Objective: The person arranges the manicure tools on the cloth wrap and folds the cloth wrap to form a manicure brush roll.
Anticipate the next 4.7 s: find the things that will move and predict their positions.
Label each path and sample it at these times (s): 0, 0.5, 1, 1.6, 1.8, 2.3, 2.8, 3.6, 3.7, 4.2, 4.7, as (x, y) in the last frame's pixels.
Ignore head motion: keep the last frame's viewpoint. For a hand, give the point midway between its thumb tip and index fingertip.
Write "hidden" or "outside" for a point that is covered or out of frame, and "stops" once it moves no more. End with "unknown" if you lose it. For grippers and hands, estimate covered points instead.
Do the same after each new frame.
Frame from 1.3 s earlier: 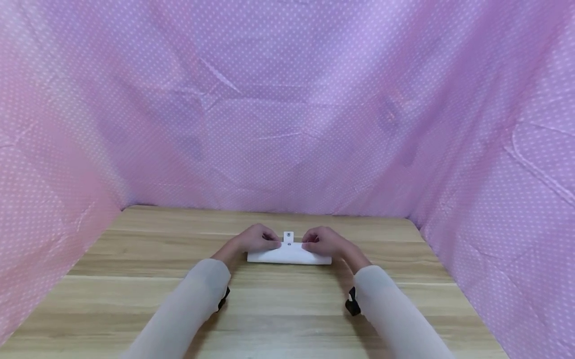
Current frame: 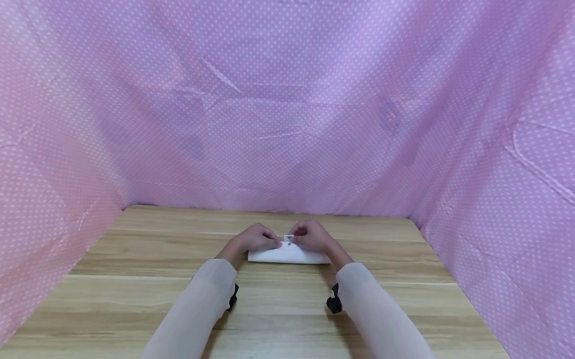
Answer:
right hand: (289, 240) (289, 244) (290, 244) (291, 248) (291, 249) (291, 248) (290, 248) (288, 249) stops

